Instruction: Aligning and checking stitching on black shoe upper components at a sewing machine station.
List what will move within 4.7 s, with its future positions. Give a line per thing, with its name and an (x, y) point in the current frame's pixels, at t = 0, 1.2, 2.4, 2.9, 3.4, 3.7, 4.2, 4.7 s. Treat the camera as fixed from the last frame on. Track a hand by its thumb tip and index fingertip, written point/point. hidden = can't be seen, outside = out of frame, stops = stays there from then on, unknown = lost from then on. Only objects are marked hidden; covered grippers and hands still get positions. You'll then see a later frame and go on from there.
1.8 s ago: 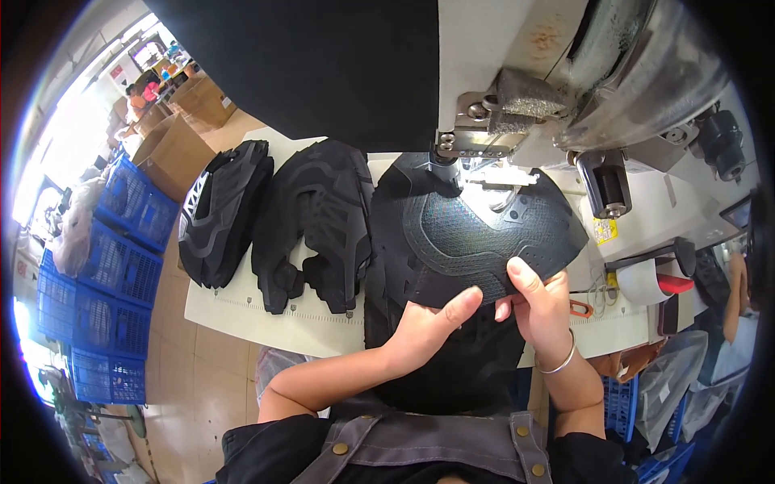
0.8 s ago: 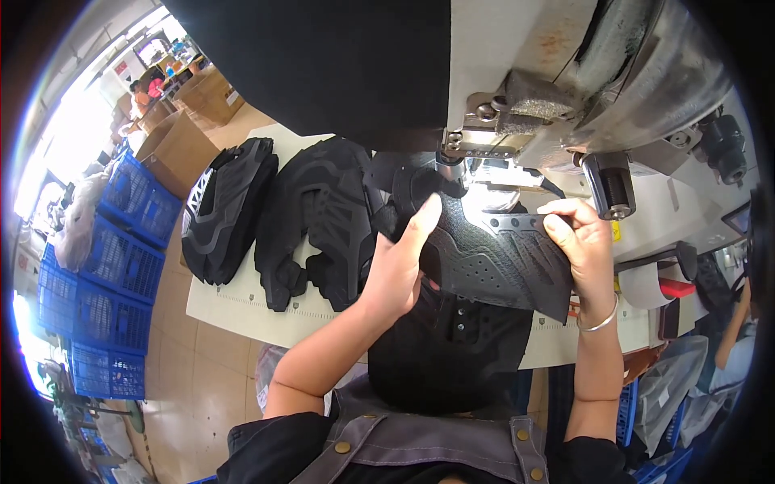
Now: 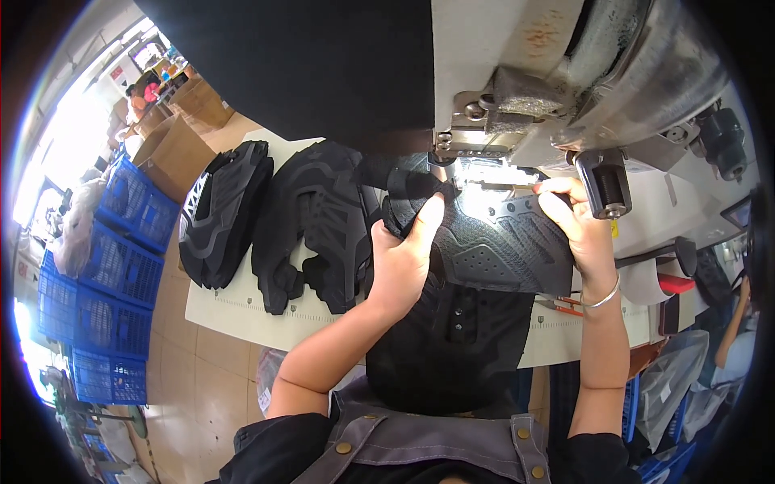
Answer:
black shoe upper: (484, 236) (475, 243) (467, 247) (463, 249) (451, 252) (467, 257) (462, 254) (458, 236)
left hand: (434, 199)/(443, 193) (423, 189)/(435, 178) (480, 278)/(484, 273) (468, 269)/(472, 295) (437, 260)/(448, 258) (428, 253)/(440, 249) (410, 258)/(410, 252) (408, 221)/(408, 219)
right hand: (544, 203)/(540, 198) (540, 212)/(537, 201) (539, 245)/(527, 228) (531, 257)/(518, 243) (570, 220)/(556, 199) (564, 260)/(562, 240) (570, 282)/(566, 252) (569, 248)/(563, 230)

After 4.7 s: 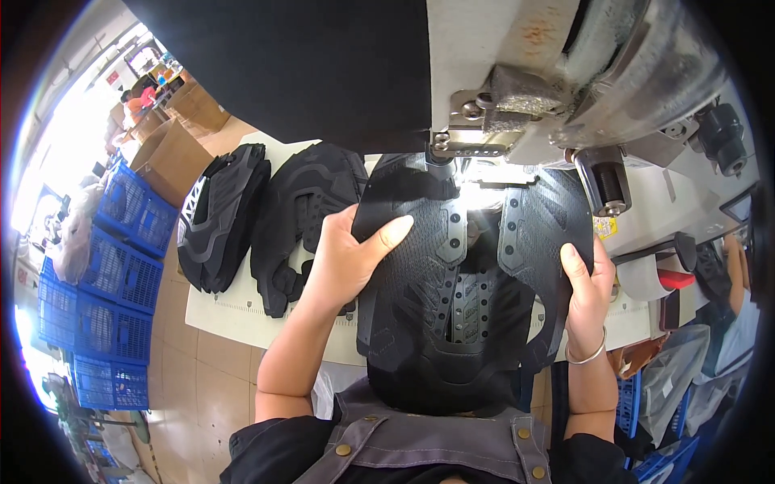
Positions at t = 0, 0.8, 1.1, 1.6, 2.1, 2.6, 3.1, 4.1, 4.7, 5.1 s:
black shoe upper: (458, 236) (419, 211) (379, 176) (304, 222) stops
black shoe upper: (463, 327) (463, 327) (463, 327) (463, 327) (457, 322) (521, 325) (461, 307) (472, 277) (477, 260) (477, 245)
left hand: (407, 221)/(407, 220) (407, 167)/(409, 164) (368, 135)/(363, 133) (275, 236)/(252, 218) (410, 296)/(378, 247) (383, 279)/(398, 263) (406, 281)/(418, 245) (428, 251)/(437, 231) (433, 246)/(422, 218) (432, 224)/(423, 195)
right hand: (569, 246)/(562, 228) (564, 199)/(556, 177) (528, 157)/(522, 152) (531, 222)/(532, 220) (526, 289)/(545, 254) (522, 295)/(522, 266) (563, 253)/(557, 222) (557, 261)/(551, 228) (558, 241)/(555, 211) (557, 222)/(553, 201)

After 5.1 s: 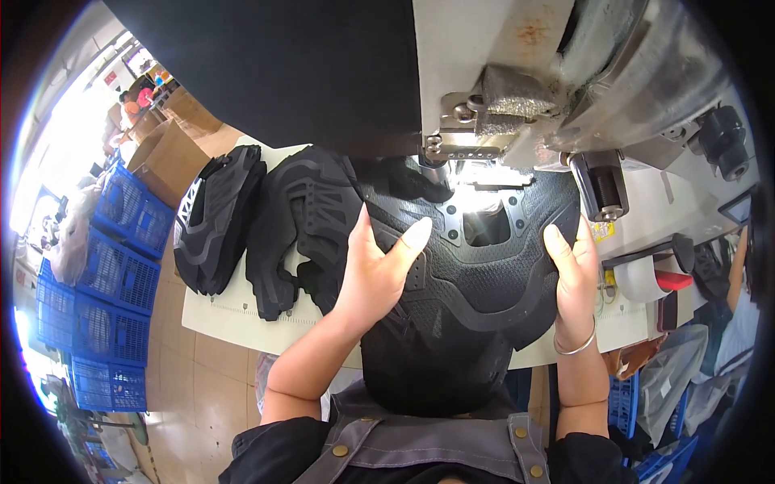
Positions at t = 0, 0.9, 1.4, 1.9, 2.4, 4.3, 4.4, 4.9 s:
black shoe upper: (470, 252) (473, 230) (475, 234) (464, 247) (458, 248) (480, 237) (479, 244) (466, 258)
left hand: (426, 227)/(418, 199) (422, 165)/(429, 151) (380, 246)/(403, 238) (461, 316)/(474, 315) (435, 241)/(443, 224) (433, 193)/(432, 180) (430, 187)/(430, 174) (452, 242)/(464, 248)
right hand: (554, 225)/(549, 204) (546, 203)/(540, 185) (542, 229)/(537, 220) (522, 274)/(513, 267) (565, 248)/(554, 227) (547, 208)/(544, 191) (544, 220)/(545, 202) (528, 264)/(534, 244)

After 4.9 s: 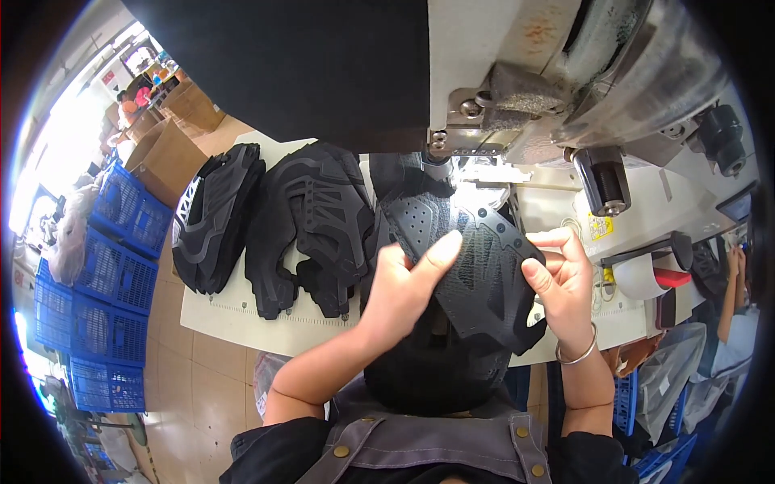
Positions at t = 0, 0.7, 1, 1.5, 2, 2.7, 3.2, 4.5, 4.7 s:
black shoe upper: (466, 254) (443, 253) (461, 254) (463, 246) (450, 223) (408, 194) (295, 222) stops
black shoe upper: (434, 369) (434, 369) (434, 369) (434, 369) (434, 369) (434, 369) (434, 369) (432, 312) (439, 320)
left hand: (452, 239)/(463, 245) (433, 260)/(443, 266) (433, 267)/(441, 266) (406, 256)/(407, 244) (401, 202)/(400, 195) (391, 158)/(390, 162) (267, 229)/(250, 221) (381, 277)/(357, 254) (388, 291)/(361, 268)
right hand: (528, 260)/(534, 240) (575, 213)/(556, 189) (570, 250)/(559, 233) (563, 268)/(567, 240) (561, 222)/(557, 204) (545, 171)/(538, 161) (514, 182)/(509, 176) (523, 264)/(538, 235) (516, 292)/(516, 260)

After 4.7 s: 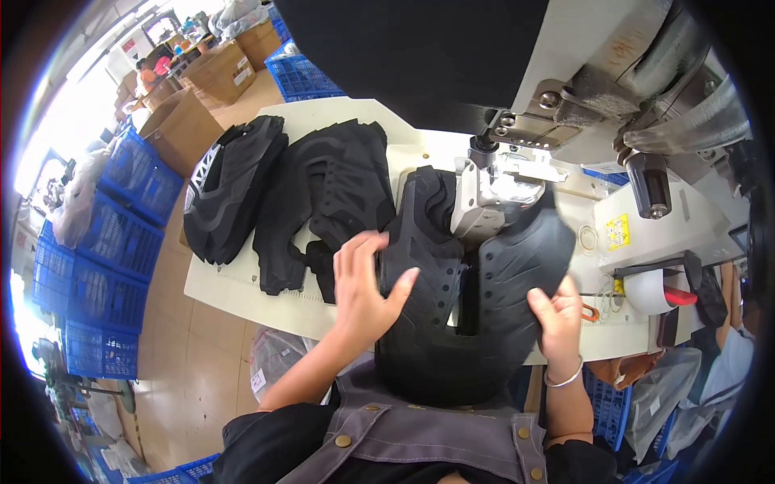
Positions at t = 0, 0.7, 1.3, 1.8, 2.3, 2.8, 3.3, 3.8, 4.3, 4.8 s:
black shoe upper: (470, 309) (486, 288) (501, 265) (505, 257) (513, 231) (512, 219) (518, 224) (492, 230) (508, 242) (515, 233)
left hand: (410, 276)/(384, 251) (435, 245)/(464, 226) (454, 243)/(483, 219) (456, 237)/(456, 213) (458, 189)/(462, 163) (452, 150)/(459, 144) (402, 211)/(446, 243) (479, 229)/(497, 227) (469, 221)/(473, 203) (465, 193)/(465, 175)
right hand: (536, 291)/(538, 260) (572, 226)/(563, 204) (576, 267)/(581, 225) (579, 254)/(588, 226) (577, 216)/(582, 192) (572, 204)/(574, 181) (563, 245)/(564, 228) (531, 329)/(509, 319) (582, 218)/(577, 198) (584, 201)/(580, 183)

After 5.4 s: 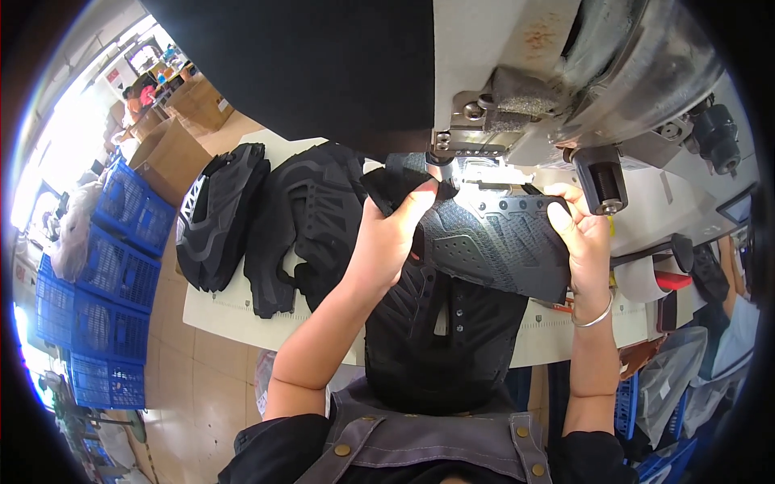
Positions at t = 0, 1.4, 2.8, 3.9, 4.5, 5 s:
black shoe upper: (482, 240) (456, 252) (455, 239) (335, 205) (314, 218) (314, 218)
black shoe upper: (443, 333) (443, 333) (443, 333) (443, 333) (443, 333) (459, 311)
left hand: (428, 187)/(435, 176) (462, 278)/(460, 304) (407, 203)/(408, 204) (323, 126)/(327, 125) (312, 241)/(278, 211) (393, 268)/(367, 258)
right hand: (553, 208)/(549, 192) (549, 210)/(543, 187) (562, 236)/(559, 222) (500, 140)/(497, 132) (522, 272)/(533, 254) (567, 243)/(565, 239)

